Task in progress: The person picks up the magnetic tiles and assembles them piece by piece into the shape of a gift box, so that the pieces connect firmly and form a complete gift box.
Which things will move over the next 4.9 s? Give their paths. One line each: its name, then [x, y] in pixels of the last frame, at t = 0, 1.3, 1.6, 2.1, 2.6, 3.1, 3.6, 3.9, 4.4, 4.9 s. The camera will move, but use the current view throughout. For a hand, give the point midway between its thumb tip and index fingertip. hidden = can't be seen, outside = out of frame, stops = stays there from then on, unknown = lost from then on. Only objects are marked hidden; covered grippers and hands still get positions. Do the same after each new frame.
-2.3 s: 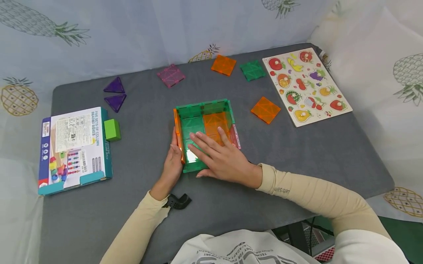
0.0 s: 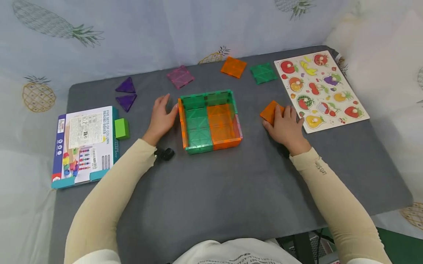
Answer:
pink square magnetic tile: [180, 76] [182, 84] [192, 105] stops
orange square magnetic tile: [273, 113] [213, 191] [214, 188] [224, 146] [216, 101] stops
green square magnetic tile: [263, 73] [263, 73] [263, 73] [263, 73] [263, 73] [263, 73] [261, 73] [251, 92] [248, 98] [212, 107]
left hand: [169, 97] [178, 90] [188, 111] [187, 113] [187, 110] [188, 112] [189, 112] [189, 110] [186, 107] [181, 104]
right hand: [269, 110] [213, 199] [215, 195] [226, 149] [217, 105] [218, 108] [253, 78] [249, 102] [251, 101] [217, 112]

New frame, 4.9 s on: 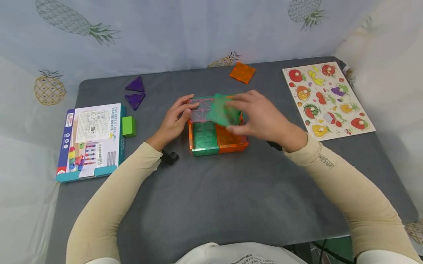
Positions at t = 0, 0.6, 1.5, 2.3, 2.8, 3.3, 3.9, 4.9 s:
green square magnetic tile: [223, 111] [203, 135] [205, 134] stops
orange square magnetic tile: [243, 73] [243, 73] [243, 73] [263, 106] [262, 110] [240, 123] [233, 131] [232, 129]
left hand: [193, 106] [193, 107] [195, 108] [196, 107] [196, 108] [196, 107] [187, 111] [195, 132]
right hand: [228, 115] [207, 141] [230, 89] [264, 117] [261, 108] [238, 124] [232, 130] [237, 121]

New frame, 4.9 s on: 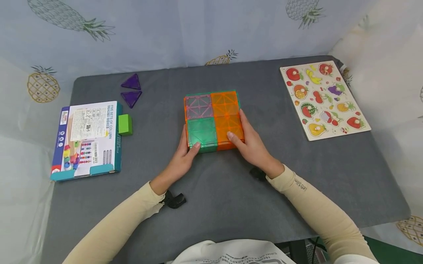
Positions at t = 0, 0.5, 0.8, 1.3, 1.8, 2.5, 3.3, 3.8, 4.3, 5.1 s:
green and orange magnetic tile box: [214, 122] [214, 122] [213, 117] [210, 109] [210, 114] [211, 113] [207, 100] stops
pink square magnetic tile: [200, 106] [199, 107] [198, 102] [195, 89] [196, 93] [196, 95] [193, 84] [198, 83] stops
orange square magnetic tile: [225, 103] [225, 104] [223, 98] [219, 86] [220, 90] [220, 92] [216, 81] stops
green square magnetic tile: [202, 131] [202, 132] [201, 126] [197, 111] [198, 116] [198, 117] [194, 106] stops
orange square magnetic tile: [229, 128] [229, 129] [228, 123] [224, 108] [225, 114] [225, 115] [221, 103] stops
purple triangular magnetic tile: [132, 83] [132, 83] [132, 83] [132, 83] [132, 83] [132, 83] [132, 83] [132, 83] [148, 86] [187, 149]
purple triangular magnetic tile: [131, 98] [131, 98] [131, 98] [131, 98] [131, 98] [131, 98] [131, 98] [140, 92] [158, 119] [186, 161]
left hand: [191, 131] [193, 133] [194, 130] [191, 118] [192, 125] [191, 129] [187, 115] [141, 86] [148, 92] [189, 156]
right hand: [234, 120] [235, 123] [233, 119] [229, 104] [230, 111] [233, 122] [229, 109] [238, 127] [240, 129] unknown

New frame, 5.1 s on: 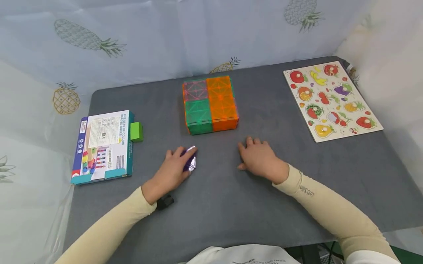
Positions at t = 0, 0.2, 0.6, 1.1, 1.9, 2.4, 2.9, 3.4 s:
purple triangular magnetic tile: [191, 153] [209, 169] [212, 133] [220, 96] [219, 99] [219, 95] [218, 91] [219, 91]
purple triangular magnetic tile: [190, 164] [203, 176] [190, 137] [200, 95] [201, 100] [201, 98] stops
left hand: [193, 160] [206, 171] [196, 136] [199, 93] [199, 96] [199, 93] [197, 87] [198, 88]

